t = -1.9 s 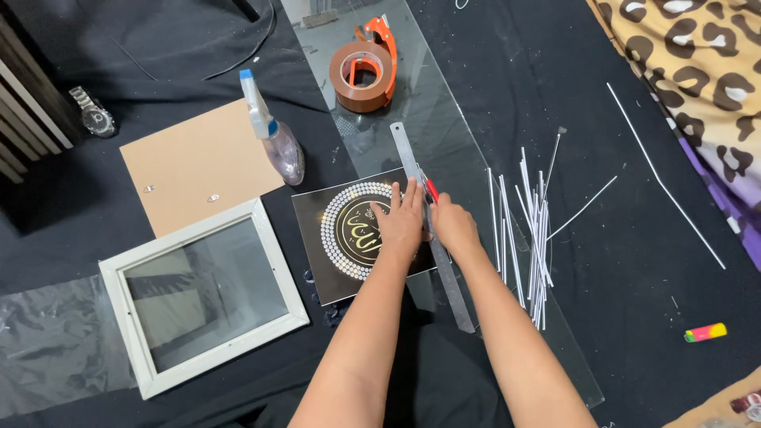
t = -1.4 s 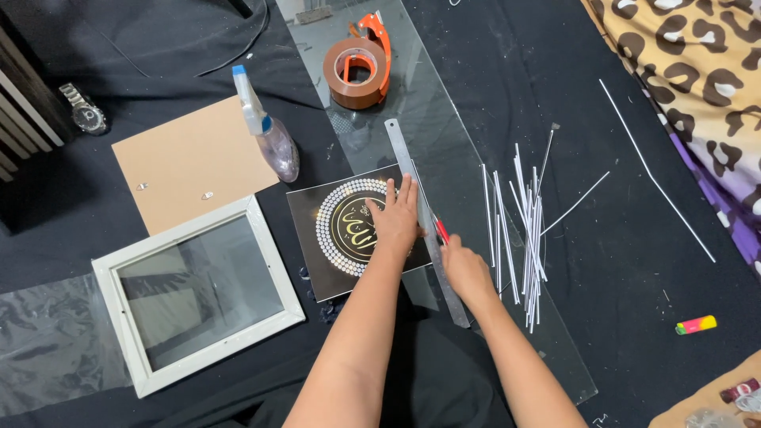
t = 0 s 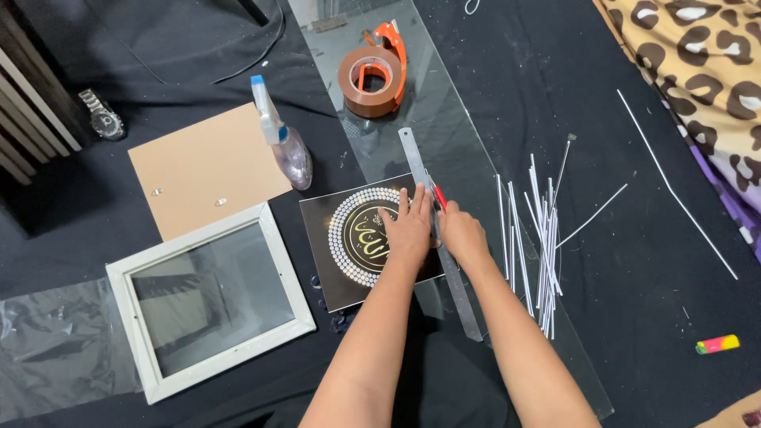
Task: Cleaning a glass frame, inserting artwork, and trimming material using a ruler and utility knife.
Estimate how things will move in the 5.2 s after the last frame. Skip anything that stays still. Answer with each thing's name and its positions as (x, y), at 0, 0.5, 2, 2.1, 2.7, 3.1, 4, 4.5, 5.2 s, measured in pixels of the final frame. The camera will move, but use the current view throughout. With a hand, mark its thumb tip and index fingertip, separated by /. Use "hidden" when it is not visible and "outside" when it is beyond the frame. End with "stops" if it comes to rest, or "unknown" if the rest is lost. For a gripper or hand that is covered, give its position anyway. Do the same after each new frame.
black and gold calligraphy print: (371, 240) (371, 240) (371, 240) (371, 240) (371, 240) (371, 240) (371, 240) (373, 236) (383, 226)
steel ruler: (440, 234) (440, 234) (440, 234) (440, 234) (440, 234) (440, 234) (440, 234) (430, 235) (471, 226)
red utility knife: (447, 210) (462, 255) (480, 230) (467, 217) (443, 201) (443, 210) (489, 223) (501, 236) (501, 236)
left hand: (435, 243)/(427, 193) (437, 244)/(427, 193) (437, 244)/(426, 192) (438, 245)/(426, 193) (436, 245)/(426, 192) (433, 242)/(427, 193) (436, 246)/(426, 194) (418, 252)/(403, 216) (348, 262)/(332, 254)
right hand: (442, 213)/(451, 217) (458, 258)/(464, 263) (472, 232)/(478, 230) (463, 220)/(465, 216) (438, 201)/(444, 205) (442, 211)/(447, 214) (478, 232)/(493, 222) (452, 295)/(473, 277) (483, 287)/(503, 274)

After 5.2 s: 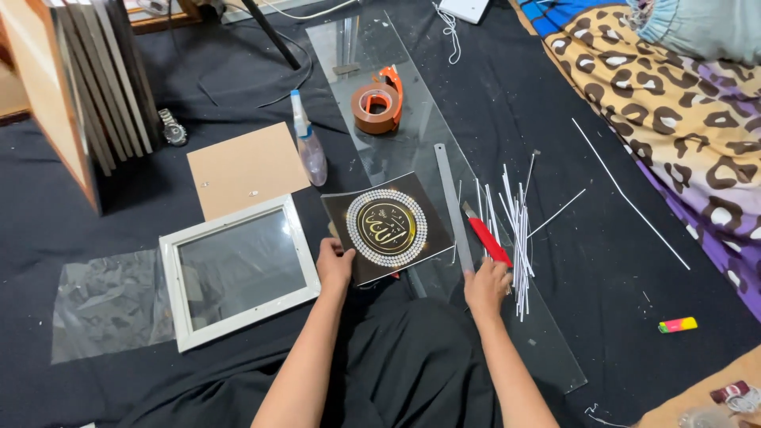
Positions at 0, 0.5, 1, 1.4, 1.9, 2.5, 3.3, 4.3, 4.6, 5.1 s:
black and gold calligraphy print: (385, 227) (412, 236) (280, 242) (255, 272) (249, 280) (249, 281) (246, 278) (254, 278) (257, 273) (253, 267)
steel ruler: (459, 228) (442, 227) stops
left hand: (354, 250)/(341, 244) (351, 269)/(345, 256) (202, 308)/(212, 308) (190, 327)/(179, 314) (171, 337)/(173, 315) (178, 331)/(176, 315) (173, 327)/(171, 313) (177, 330)/(176, 316) (193, 321)/(188, 321) (193, 321)/(193, 315)
right hand: (468, 272)/(485, 262) (465, 257)/(479, 244) (326, 258)/(335, 242) (297, 280)/(302, 269) (294, 293)/(305, 266) (297, 291)/(303, 271) (293, 282)/(300, 265) (293, 244)/(295, 226) (315, 267)/(318, 263) (309, 282)/(315, 273)

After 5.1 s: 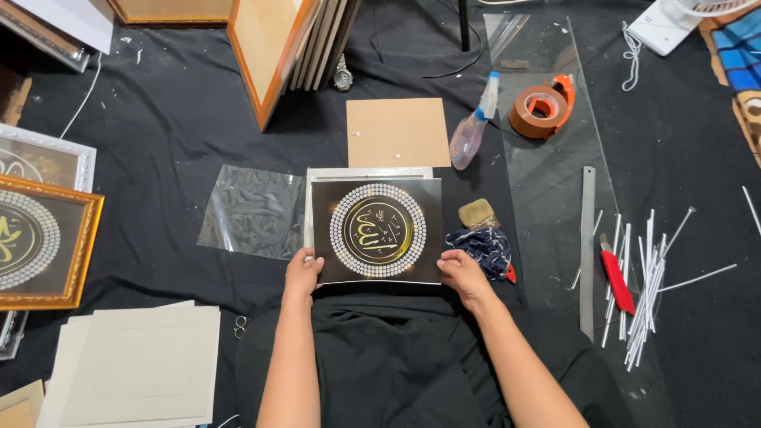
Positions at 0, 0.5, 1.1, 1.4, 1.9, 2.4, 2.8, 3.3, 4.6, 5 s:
black and gold calligraphy print: (377, 231) (402, 242) (424, 232) (442, 262) (450, 308) (499, 221) (492, 219) (490, 230) (498, 227) (485, 229)
steel ruler: (587, 253) (587, 253) (587, 253) (587, 253) (587, 253) (587, 253) (587, 253) (590, 274) (591, 268) (553, 254)
left hand: (319, 259)/(319, 255) (338, 269)/(337, 262) (358, 237)/(358, 225) (372, 245)/(374, 235) (403, 219)/(403, 208) (460, 272)/(455, 259) (442, 265)/(439, 252) (448, 263)/(443, 252) (498, 255)/(492, 227) (526, 257)/(533, 228)
right hand: (438, 264)/(442, 257) (461, 279)/(461, 268) (553, 260)/(535, 257) (579, 255)/(536, 244) (494, 277)/(490, 265) (534, 252)/(536, 248) (552, 252)/(563, 250) (583, 273)/(595, 268) (585, 307)/(590, 301) (545, 293)/(556, 290)

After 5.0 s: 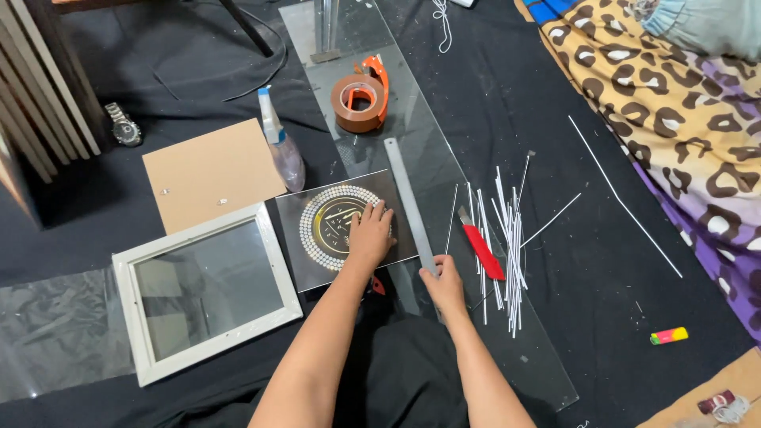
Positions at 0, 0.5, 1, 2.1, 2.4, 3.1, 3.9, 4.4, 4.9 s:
steel ruler: (417, 231) (399, 230) stops
red utility knife: (480, 246) (480, 246) (480, 246) (480, 246) (480, 246) (480, 246) (480, 246) (456, 228) (407, 199)
left hand: (393, 243)/(389, 211) (393, 219)/(384, 183) (398, 228)/(387, 189) unknown
right hand: (420, 273)/(433, 264) (411, 280)/(421, 260) (414, 282)/(421, 261) (417, 281)/(421, 261) (418, 283)/(421, 261) (417, 285)/(423, 267) (425, 264)/(431, 257) (446, 228)/(457, 215) (397, 197)/(403, 190)

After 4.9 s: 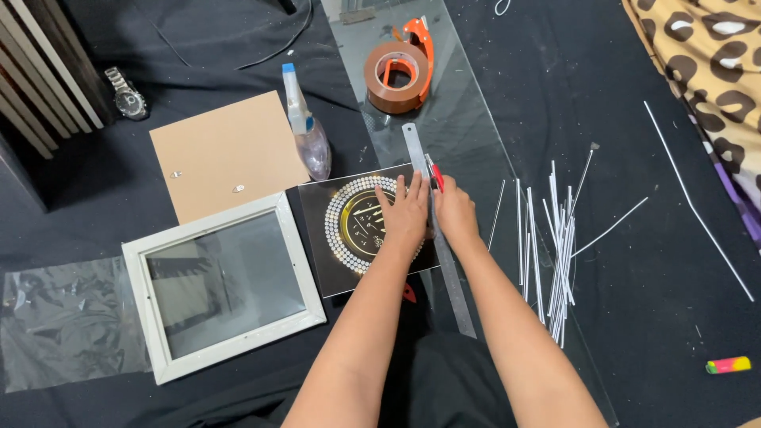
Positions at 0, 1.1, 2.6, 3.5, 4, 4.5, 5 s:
red utility knife: (444, 191) (449, 234) (473, 307) (443, 196) (444, 202) (449, 225) (457, 257)
left hand: (420, 211)/(425, 181) (420, 224)/(423, 182) (427, 241)/(422, 185) (423, 204)/(427, 184) (425, 209)/(426, 182) (426, 215)/(425, 182) (430, 239)/(424, 183)
right hand: (435, 191)/(441, 183) (445, 236)/(449, 226) (469, 310)/(476, 306) (436, 194)/(444, 193) (438, 202)/(445, 202) (444, 226)/(450, 224) (453, 261)/(459, 256)

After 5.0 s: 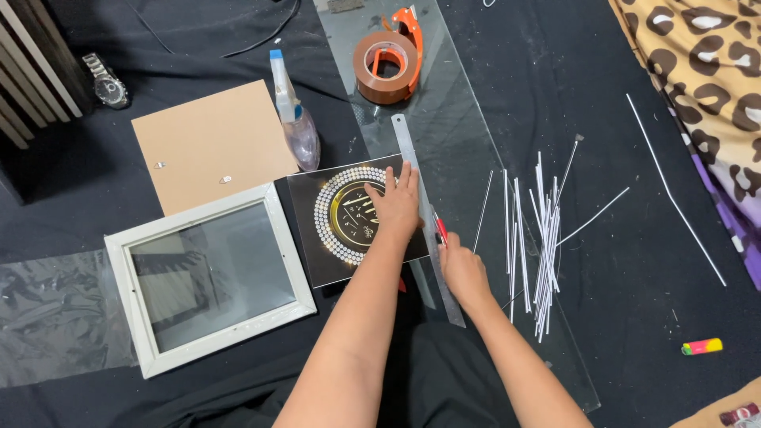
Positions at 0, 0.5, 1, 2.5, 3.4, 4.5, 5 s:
red utility knife: (447, 245) (459, 276) (467, 297) (441, 220) (462, 288) (433, 185) (440, 212)
left hand: (420, 227)/(414, 171) (419, 226)/(414, 171) (420, 224)/(414, 168) (415, 207)/(414, 169) (418, 222)/(411, 166) (417, 187)/(415, 171) (415, 208)/(414, 168)
right hand: (443, 248)/(449, 244) (453, 279)/(458, 274) (459, 302)/(469, 299) (435, 218)/(443, 222) (457, 293)/(467, 294) (426, 183)/(436, 187) (435, 213)/(443, 218)

